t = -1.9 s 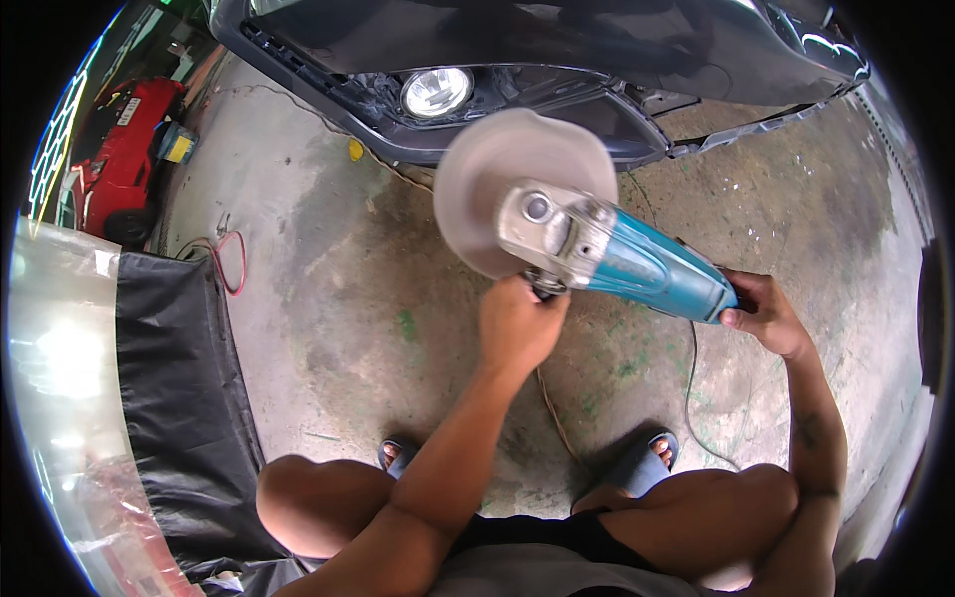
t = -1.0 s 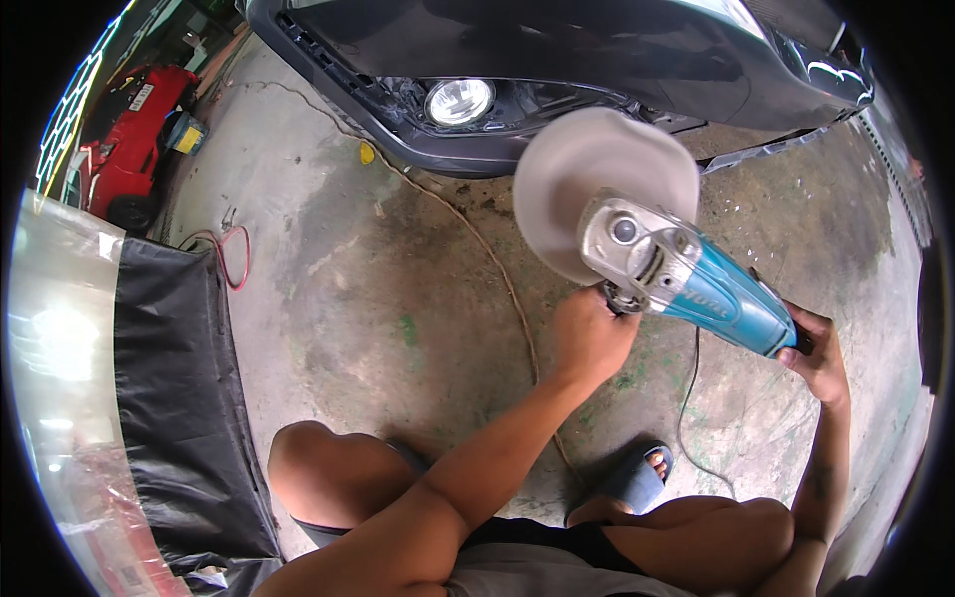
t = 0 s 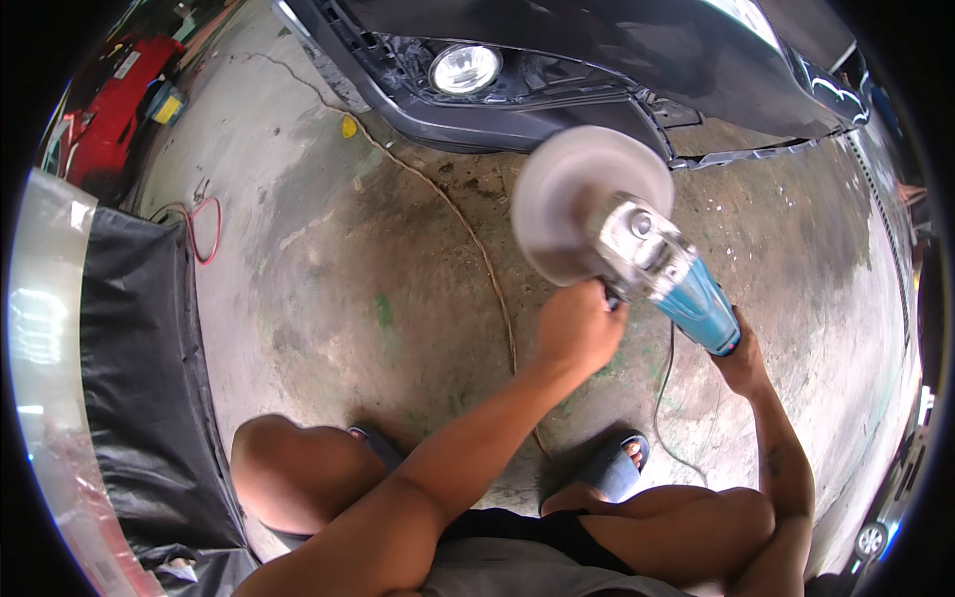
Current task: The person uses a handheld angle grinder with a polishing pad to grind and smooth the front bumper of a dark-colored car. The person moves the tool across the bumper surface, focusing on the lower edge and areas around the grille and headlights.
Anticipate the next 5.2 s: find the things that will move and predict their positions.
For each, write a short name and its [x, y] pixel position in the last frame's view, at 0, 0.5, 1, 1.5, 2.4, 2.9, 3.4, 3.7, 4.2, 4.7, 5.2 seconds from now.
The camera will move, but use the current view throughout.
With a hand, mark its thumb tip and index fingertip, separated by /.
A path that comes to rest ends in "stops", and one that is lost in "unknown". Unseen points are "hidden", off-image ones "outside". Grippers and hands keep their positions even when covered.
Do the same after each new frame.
teal angle grinder with polishing pad: [657, 266] [572, 262] [446, 209] [483, 205] [434, 83] [431, 130] [329, 148] [252, 79] [317, 137] [225, 47] [289, 137]
left hand: [621, 304]/[604, 307] [542, 291]/[528, 291] [428, 236]/[419, 237] [454, 241]/[440, 241] [402, 130]/[404, 132] [421, 169]/[419, 166] [348, 150]/[349, 152] [277, 98]/[275, 96] [338, 147]/[334, 151] [207, 80]/[209, 73] [298, 149]/[293, 155]
right hand: [711, 347]/[724, 303] [657, 306]/[657, 264] [584, 269]/[578, 217] [613, 280]/[612, 218] [718, 206]/[687, 46] [641, 234]/[605, 90] [384, 340]/[336, 173] [300, 362]/[233, 140] [359, 306]/[305, 142] [340, 345]/[323, 110] [336, 318]/[288, 154]

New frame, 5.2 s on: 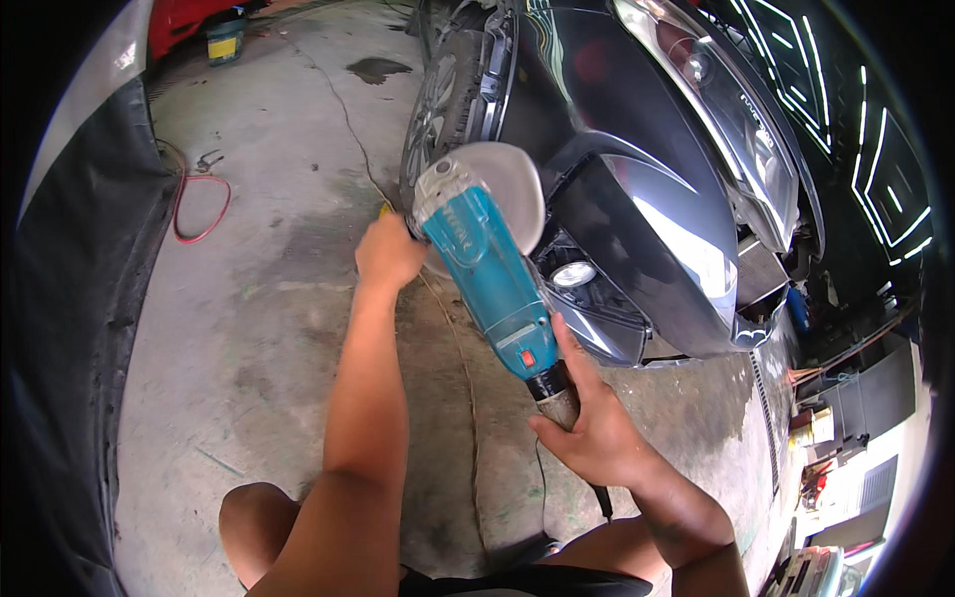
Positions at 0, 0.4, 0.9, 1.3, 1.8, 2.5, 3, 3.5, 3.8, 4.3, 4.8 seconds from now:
teal angle grinder with polishing pad: [480, 254] [481, 307] [546, 390] [541, 389] [508, 363] [522, 381] [490, 342] [557, 399] [510, 366] [468, 309] [473, 281]
left hand: [424, 241]/[407, 239] [458, 315]/[445, 319] [520, 403]/[512, 399] [512, 395]/[502, 394] [483, 376]/[477, 373] [499, 395]/[490, 391] [468, 356]/[458, 353] [528, 410]/[520, 405] [486, 382]/[475, 377] [440, 320]/[427, 313] [447, 276]/[433, 273]
right hand: [539, 418]/[567, 312] [582, 423]/[573, 339] [619, 440]/[622, 405] [585, 440]/[595, 408] [596, 410]/[596, 379] [595, 427]/[597, 397] [574, 394]/[576, 361] [618, 438]/[621, 411] [584, 419]/[589, 389] [523, 405]/[545, 348] [516, 416]/[536, 319]

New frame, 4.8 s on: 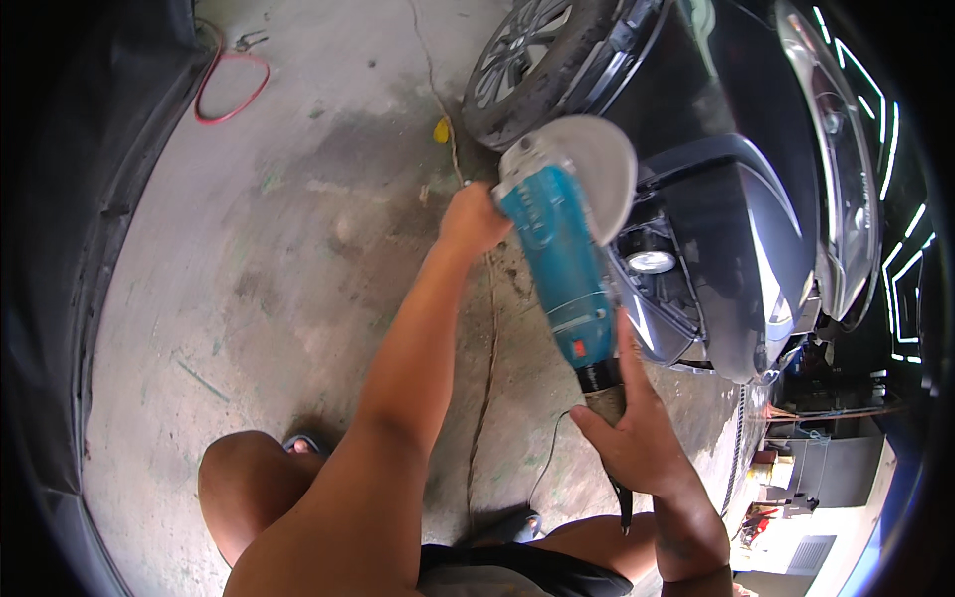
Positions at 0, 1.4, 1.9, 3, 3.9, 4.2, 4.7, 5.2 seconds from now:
teal angle grinder with polishing pad: [555, 236] [700, 106] [763, 153] [747, 296] [705, 382] [699, 393] [747, 414] [722, 400]
left hand: [514, 217]/[496, 208] [595, 50]/[579, 42] [715, 53]/[714, 50] [784, 231]/[791, 226] [619, 411]/[681, 336] [617, 428]/[663, 369] [694, 455]/[726, 407] [653, 456]/[691, 400]
right hand: [582, 410]/[632, 309] [744, 350]/[788, 235] [679, 353]/[744, 313] [622, 377]/[648, 353] [711, 393]/[696, 375] [711, 414]/[697, 394] [756, 428]/[741, 410] [745, 437]/[727, 409]

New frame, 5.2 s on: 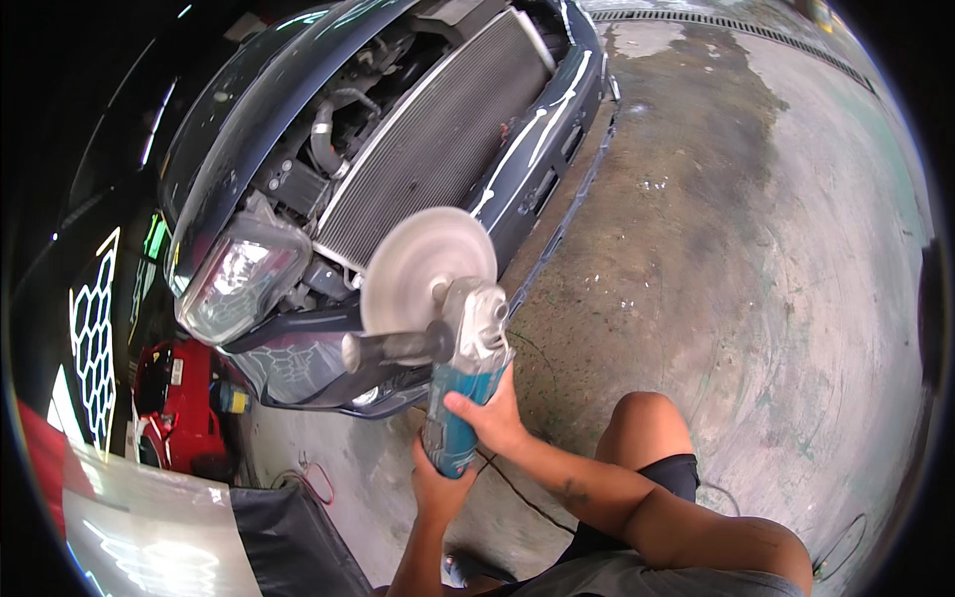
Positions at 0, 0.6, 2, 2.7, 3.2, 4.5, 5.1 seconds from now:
teal angle grinder with polishing pad: [463, 358] [504, 318] [499, 313] [614, 129] [547, 248] [560, 235] [633, 87]
left hand: [470, 464]/[419, 429] [477, 436]/[439, 388] [482, 426]/[443, 383] [637, 237]/[583, 203] [561, 361]/[506, 324] [578, 359]/[521, 322] [652, 178]/[597, 145]
right hand: [446, 398]/[485, 342] [507, 335]/[514, 307] [495, 348]/[510, 315] [623, 123]/[614, 124] [565, 254]/[566, 232] [565, 245]/[576, 218] [638, 86]/[628, 92]

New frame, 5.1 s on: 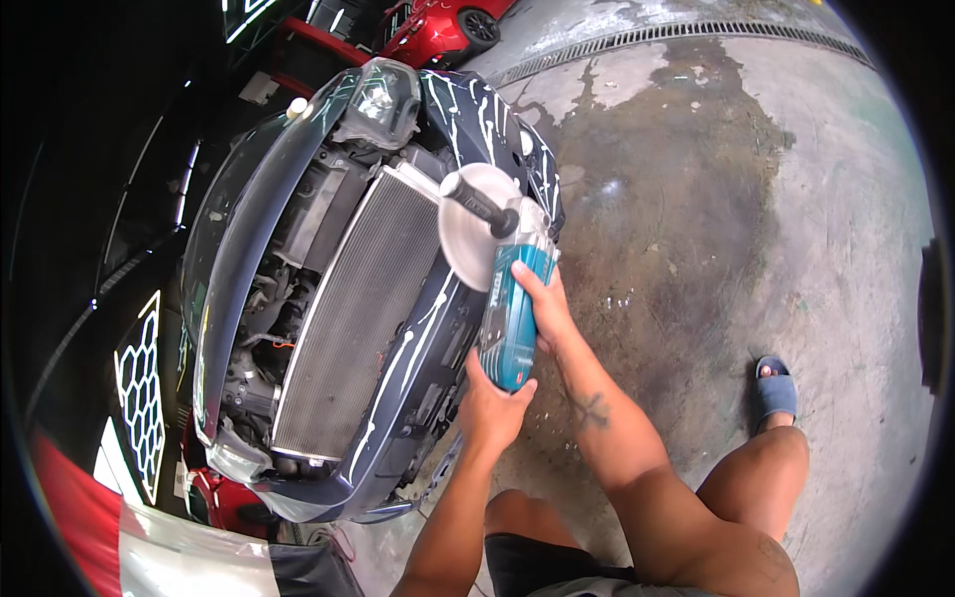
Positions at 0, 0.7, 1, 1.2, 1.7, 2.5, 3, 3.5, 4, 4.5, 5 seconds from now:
teal angle grinder with polishing pad: [515, 264] [505, 277] [445, 426] [445, 429] [474, 317] [504, 294] [475, 355] [483, 323] [473, 333] [513, 323] [523, 308]
left hand: [528, 393]/[467, 362] [530, 398]/[467, 372] [466, 521]/[418, 492] [467, 525]/[418, 497] [507, 444]/[452, 412] [512, 420]/[466, 384] [495, 465]/[440, 437] [497, 448]/[444, 410] [503, 453]/[439, 419] [518, 439]/[466, 401] [544, 423]/[485, 393]
right hand: [511, 274]/[519, 262] [496, 290]/[513, 268] [438, 457]/[469, 406] [433, 462]/[465, 413] [455, 346]/[491, 297] [495, 314]/[515, 291] [464, 378]/[489, 342] [472, 346]/[497, 314] [460, 358]/[488, 324] [510, 335]/[526, 319] [521, 319]/[531, 298]

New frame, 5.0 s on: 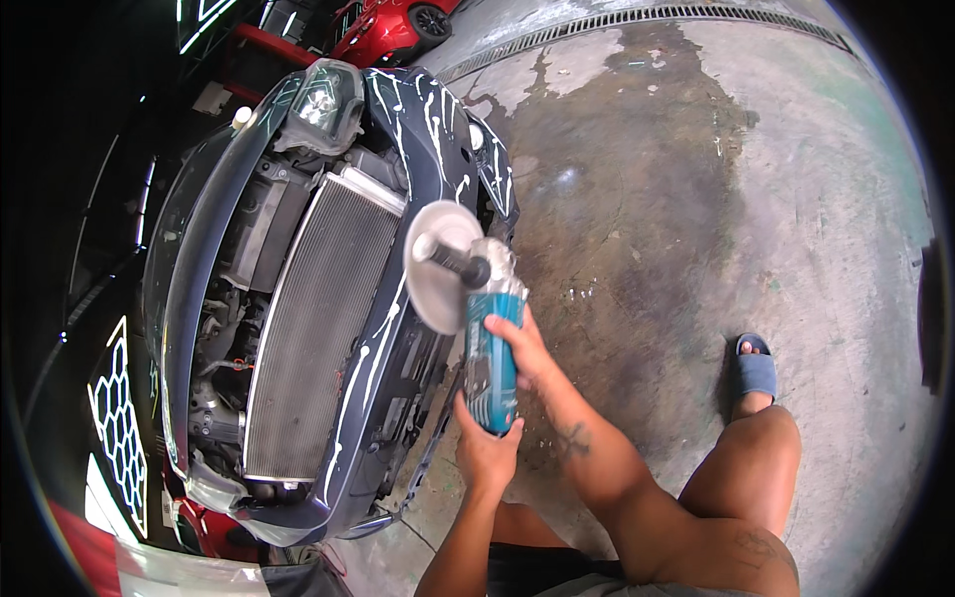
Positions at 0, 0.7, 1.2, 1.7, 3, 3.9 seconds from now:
teal angle grinder with polishing pad: [486, 304] [491, 327] [478, 325] [476, 325] [472, 343] [493, 277]
left hand: [519, 423]/[455, 396] [516, 437]/[458, 411] [510, 436]/[450, 410] [512, 434]/[446, 402] [502, 458]/[439, 422] [526, 400]/[459, 365]
right hand: [484, 317]/[495, 293] [490, 337]/[500, 316] [477, 335]/[493, 308] [475, 329]/[492, 304] [474, 358]/[488, 326] [490, 283]/[505, 265]

